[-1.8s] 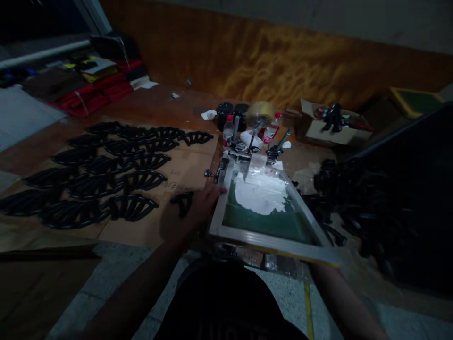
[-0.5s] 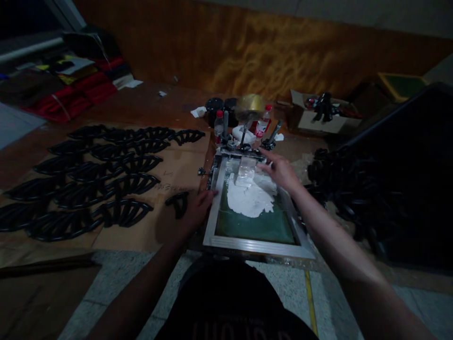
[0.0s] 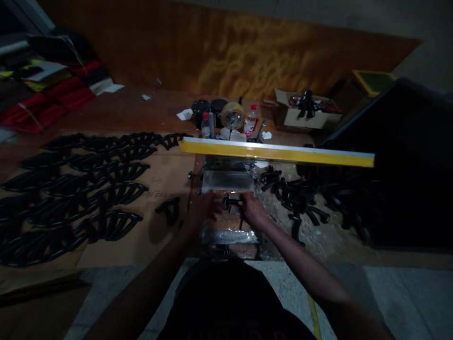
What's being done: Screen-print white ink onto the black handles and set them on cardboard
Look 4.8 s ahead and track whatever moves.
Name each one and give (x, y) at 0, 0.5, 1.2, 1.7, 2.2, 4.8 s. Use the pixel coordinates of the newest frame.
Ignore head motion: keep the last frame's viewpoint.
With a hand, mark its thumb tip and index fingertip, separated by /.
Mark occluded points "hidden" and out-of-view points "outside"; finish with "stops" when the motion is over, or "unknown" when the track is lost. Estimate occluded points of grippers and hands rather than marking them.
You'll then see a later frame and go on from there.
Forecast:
aluminium screen-printing frame: (265, 151) (265, 151) (263, 165) (239, 207) (238, 206) (244, 203)
small squeegee: (236, 174) (236, 174) (236, 174) (234, 179) (234, 207) (238, 168)
black plastic handle: (232, 203) (149, 221) stops
black plastic handle: hidden (276, 185) (230, 204) hidden hidden (143, 229)
right hand: (237, 206)/(238, 203) (273, 186)/(276, 190) (240, 210)/(233, 205) (239, 183)/(239, 173) (240, 211)/(233, 209) (274, 186)/(268, 186)

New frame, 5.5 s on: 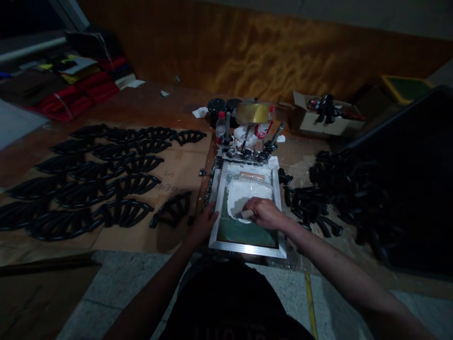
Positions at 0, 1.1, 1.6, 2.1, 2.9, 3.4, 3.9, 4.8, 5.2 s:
aluminium screen-printing frame: (248, 209) (241, 144) (241, 144) (241, 144) (241, 144) (241, 144) (241, 144) (287, 163) (257, 206)
small squeegee: (246, 210) hidden hidden hidden (257, 144) stops
bunch of black handles: (173, 209) (173, 209) (165, 212) (166, 209) (181, 160) (183, 152) stops
black plastic handle: hidden hidden hidden hidden hidden hidden (296, 223) (241, 203) hidden
left hand: (217, 212)/(217, 203) (220, 173)/(228, 175) unknown
right hand: (250, 215)/(243, 215) (251, 206)/(251, 204) (182, 216)/(183, 211) (185, 211)/(184, 210) unknown

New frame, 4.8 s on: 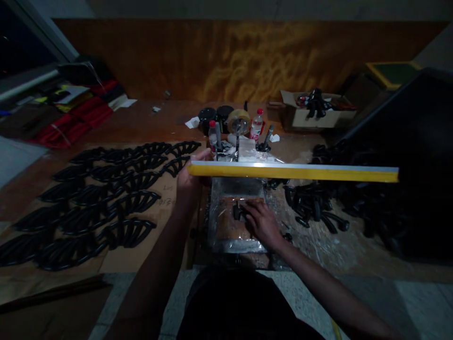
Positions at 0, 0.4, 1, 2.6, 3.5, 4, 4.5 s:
aluminium screen-printing frame: (276, 169) (256, 213) (248, 213) (250, 171) (268, 191) (250, 213) (250, 213)
small squeegee: (247, 150) (247, 150) (246, 223) (242, 156) (242, 156) (240, 188) (241, 217)
black plastic handle: (240, 210) hidden hidden (183, 202) (184, 206) stops
left hand: (200, 159)/(210, 161) (211, 204)/(218, 202) (218, 217)/(217, 207) (191, 206)/(187, 211) (204, 178)/(217, 183) (219, 216)/(217, 206) (219, 215)/(217, 205)

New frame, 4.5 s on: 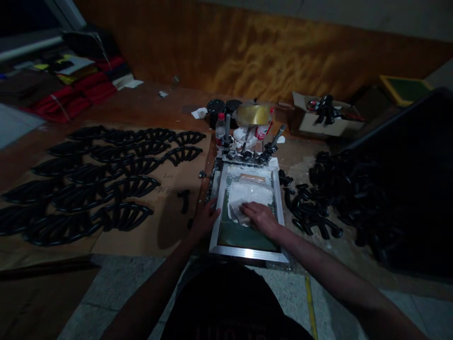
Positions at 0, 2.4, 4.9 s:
aluminium screen-printing frame: (248, 211) (260, 209) (285, 165)
small squeegee: (243, 212) (255, 144) (255, 144)
left hand: (219, 209)/(217, 199) (214, 188)/(222, 191) (178, 208)/(174, 207)
right hand: (251, 217)/(244, 213) (280, 196)/(276, 190) (291, 206)/(290, 202)

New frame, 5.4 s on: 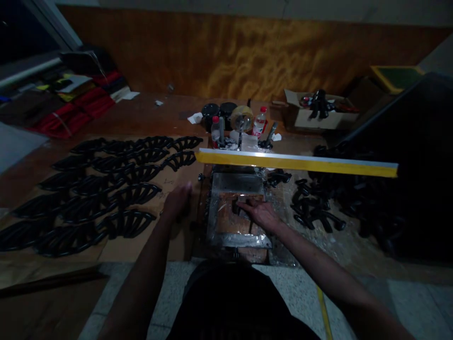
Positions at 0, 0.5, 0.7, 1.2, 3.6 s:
aluminium screen-printing frame: (280, 159) (257, 205) (248, 208) (249, 209) (257, 205)
small squeegee: (249, 143) (249, 143) (249, 143) (244, 207) (246, 171)
black plastic handle: (239, 206) hidden hidden hidden (164, 221)
left hand: (189, 185)/(191, 193) (214, 194)/(220, 194) (218, 212)/(216, 200) (219, 212)/(216, 202) (213, 202)/(218, 198)

